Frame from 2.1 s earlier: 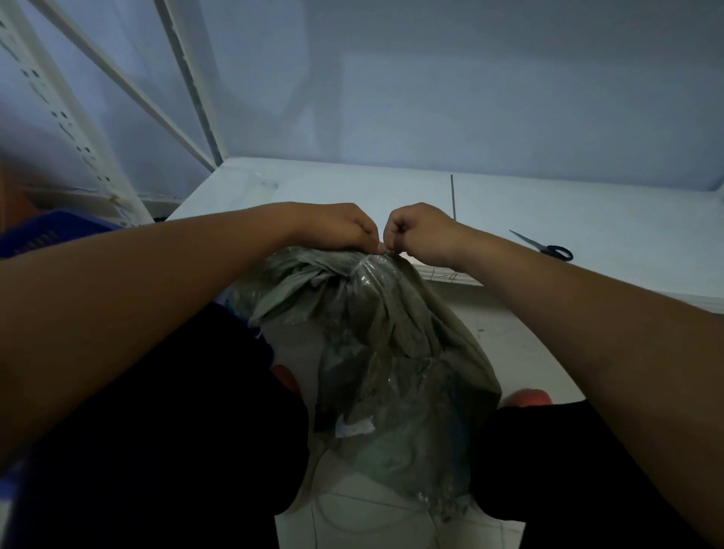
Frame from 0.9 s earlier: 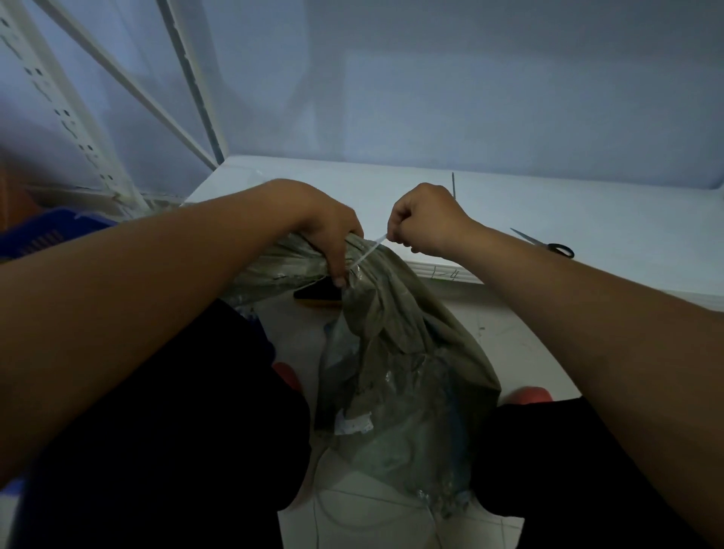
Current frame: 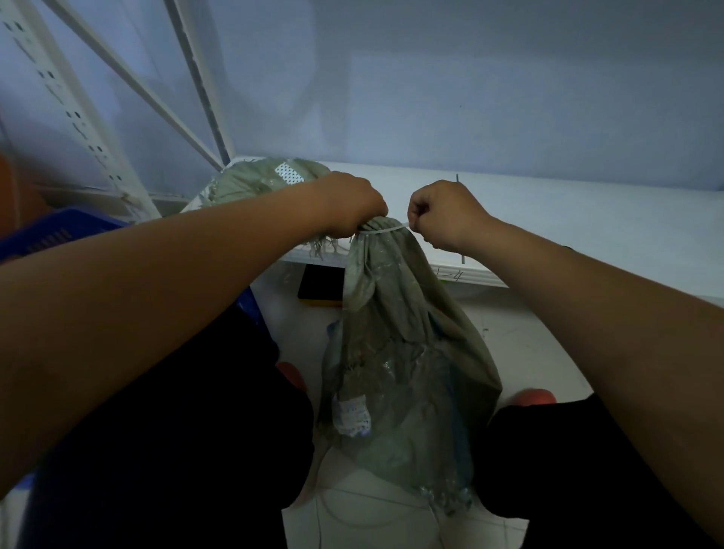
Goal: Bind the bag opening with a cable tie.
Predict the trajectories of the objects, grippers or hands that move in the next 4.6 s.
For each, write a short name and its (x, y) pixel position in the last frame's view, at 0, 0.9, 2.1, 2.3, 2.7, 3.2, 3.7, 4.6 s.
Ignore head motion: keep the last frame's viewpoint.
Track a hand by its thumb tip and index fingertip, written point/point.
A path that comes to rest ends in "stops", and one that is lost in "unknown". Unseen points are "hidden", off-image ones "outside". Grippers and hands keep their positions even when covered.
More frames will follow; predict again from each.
white cable tie: (385, 230) (399, 229) (400, 232) (398, 236) (390, 241) (388, 232) (368, 248) (359, 254)
left hand: (351, 215)/(364, 220) (399, 234)/(402, 227) (392, 238)/(402, 224) (391, 235)/(399, 229) (386, 239)/(394, 236) (384, 243)/(390, 237) (371, 243)/(374, 239) (353, 260)/(360, 251)
right hand: (429, 217)/(416, 227) (423, 227)/(408, 235) (431, 223)/(413, 233) (427, 225)/(413, 235) (419, 223)/(402, 234) (418, 211)/(400, 223) (375, 231)/(390, 240) (363, 244)/(386, 253)

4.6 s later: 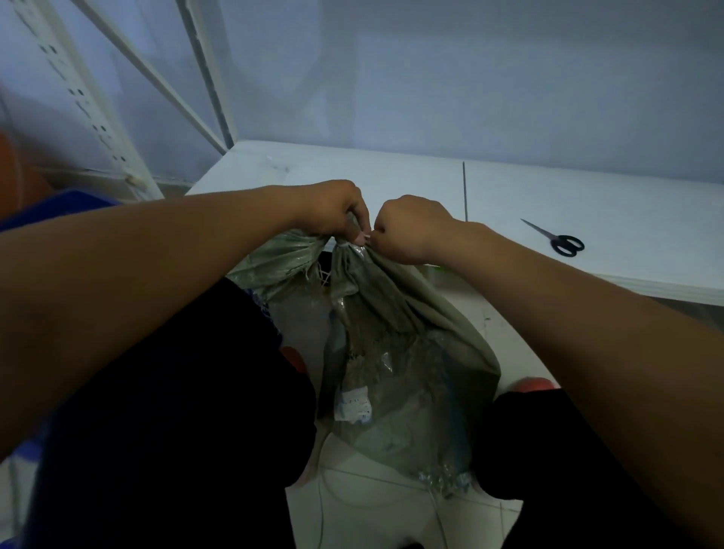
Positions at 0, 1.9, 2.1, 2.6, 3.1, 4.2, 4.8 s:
green woven bag: (398, 349) (391, 349) (394, 351) (392, 362) (391, 365) (406, 346) (439, 347)
white cable tie: (366, 239) (370, 251) (369, 250) hidden hidden (408, 211) (469, 219)
left hand: (360, 245)/(367, 237) (365, 256)/(354, 280) (365, 254)/(357, 276) (345, 259)/(334, 268) (351, 251)/(335, 250) (402, 222)/(370, 233) (464, 218)/(438, 213)
right hand: (371, 229)/(394, 238) (380, 232)/(387, 242) (378, 232)/(385, 239) (367, 243)/(383, 251) (360, 245)/(377, 251) (427, 198)/(421, 195) (477, 234)/(476, 240)

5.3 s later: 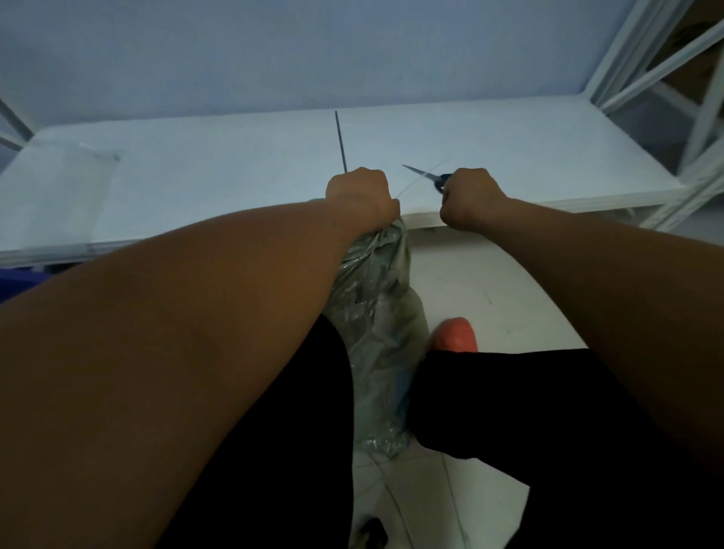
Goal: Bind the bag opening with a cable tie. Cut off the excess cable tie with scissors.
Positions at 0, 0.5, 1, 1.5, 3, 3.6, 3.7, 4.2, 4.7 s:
green woven bag: (380, 323) (397, 322) (413, 315) (416, 316) (276, 371) (266, 374) (266, 371) (270, 368) (274, 350)
white cable tie: (408, 187) (433, 198) (431, 212) hidden (220, 185) (227, 125) (222, 121) (233, 170) (213, 162)
black-handled scissors: (436, 179) (436, 179) (438, 179) (440, 177) (220, 181) (201, 211) (211, 204) (222, 217) (224, 215)
left hand: (392, 198)/(373, 200) (411, 210)/(398, 209) (421, 220)/(407, 220) (418, 221)/(407, 218) (206, 211)/(175, 220) (217, 201)/(170, 229) (212, 201)/(166, 223) (213, 263)/(219, 253) (213, 210)/(184, 199)
right hand: (456, 203)/(451, 202) (510, 211)/(507, 207) (446, 188)/(450, 181) (428, 202)/(428, 188) (264, 208)/(262, 186) (226, 207)/(223, 222) (229, 216)/(235, 223) (224, 238)/(234, 241) (229, 243)/(272, 222)

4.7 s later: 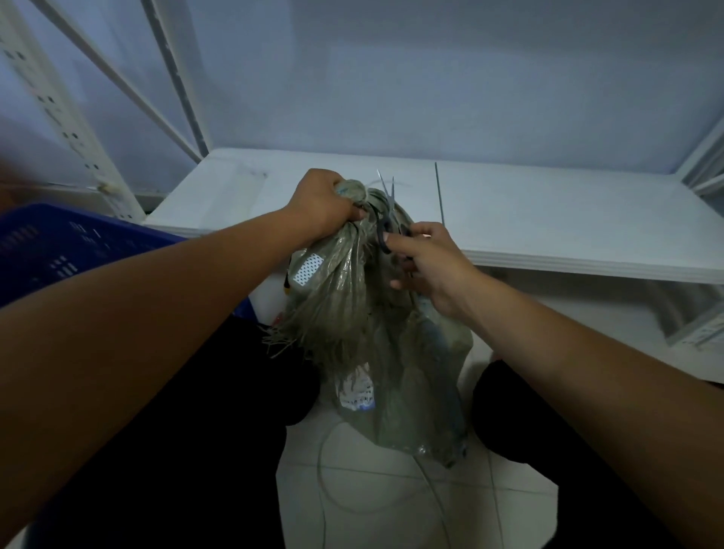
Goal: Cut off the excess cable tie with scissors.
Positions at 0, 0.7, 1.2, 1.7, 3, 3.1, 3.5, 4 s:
white cable tie: (377, 182) (392, 187) (389, 181) (399, 189) hidden hidden hidden hidden
black-handled scissors: (389, 215) (379, 224) (384, 224) (388, 220) (402, 228) stops
left hand: (366, 215)/(349, 204) (355, 207)/(356, 203) (348, 201)/(348, 202) (361, 208)/(360, 203) (366, 208)/(369, 203) (373, 213)/(374, 206) (373, 216)/(376, 209) (373, 219)/(376, 209)
right hand: (381, 237)/(404, 231) (373, 238)/(397, 243) (380, 240)/(409, 241) (381, 231)/(408, 235) (390, 241)/(400, 247) stops

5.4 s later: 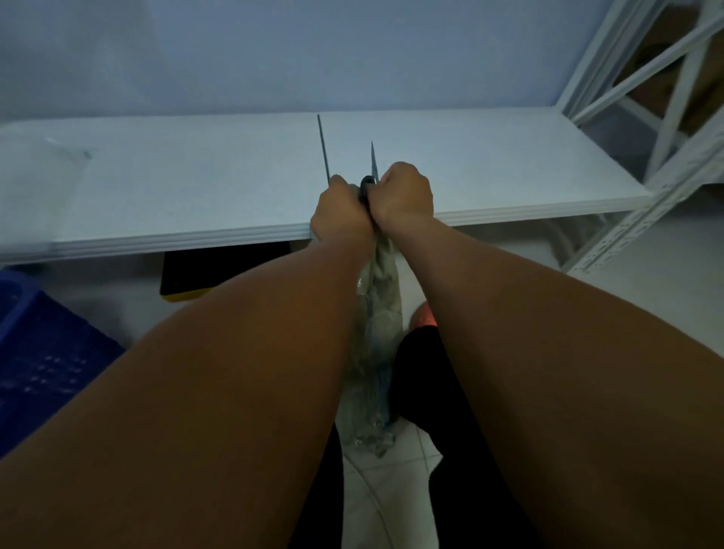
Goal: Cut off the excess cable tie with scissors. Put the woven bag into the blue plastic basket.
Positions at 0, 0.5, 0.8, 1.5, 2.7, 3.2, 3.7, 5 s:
green woven bag: (377, 334) (387, 307) (321, 260) (382, 312) (256, 350) (255, 355) (254, 356) (242, 409)
black-handled scissors: (372, 178) (401, 200) (404, 187) (407, 176) (374, 183) (374, 183) (374, 183) hidden
left hand: (352, 197)/(346, 197) (381, 204)/(353, 196) (386, 203)/(358, 202) (365, 209)/(359, 205) (179, 148)/(145, 97) (215, 147)/(92, 44) (240, 207)/(281, 201) (227, 347)/(219, 338)
right hand: (367, 177)/(377, 189) (396, 204)/(402, 210) (401, 189)/(403, 197) (384, 197)/(385, 192) (204, 198)/(220, 201) (194, 151)/(217, 175) (223, 161)/(244, 164) (291, 134)/(291, 142)

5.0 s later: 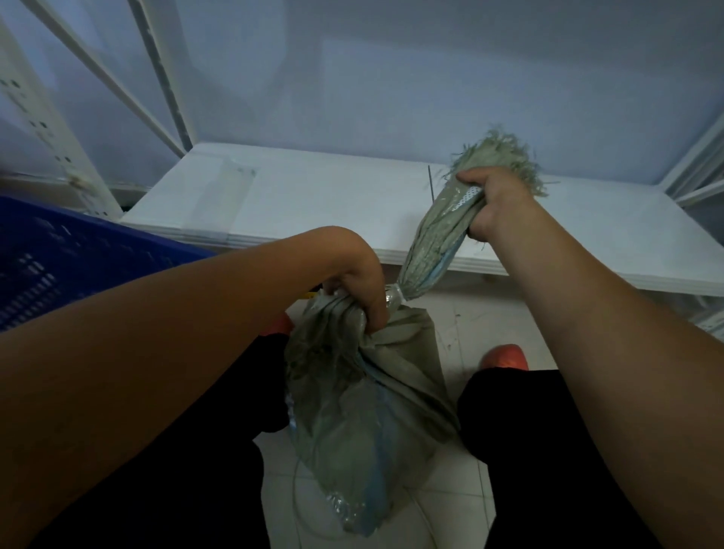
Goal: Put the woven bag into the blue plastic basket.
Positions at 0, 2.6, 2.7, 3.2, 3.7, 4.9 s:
green woven bag: (371, 385) (390, 392) (388, 385) (386, 376) (381, 409) (386, 358)
left hand: (373, 332)/(358, 326) (426, 303)/(414, 304) (425, 267)/(414, 273) (425, 275)/(419, 275) (382, 388)/(380, 376) (377, 191)/(367, 208)
right hand: (448, 185)/(447, 191) (473, 197)/(472, 192) (461, 193)/(461, 192) (418, 220)/(414, 218) (477, 208)/(467, 207) (370, 259)/(370, 251)

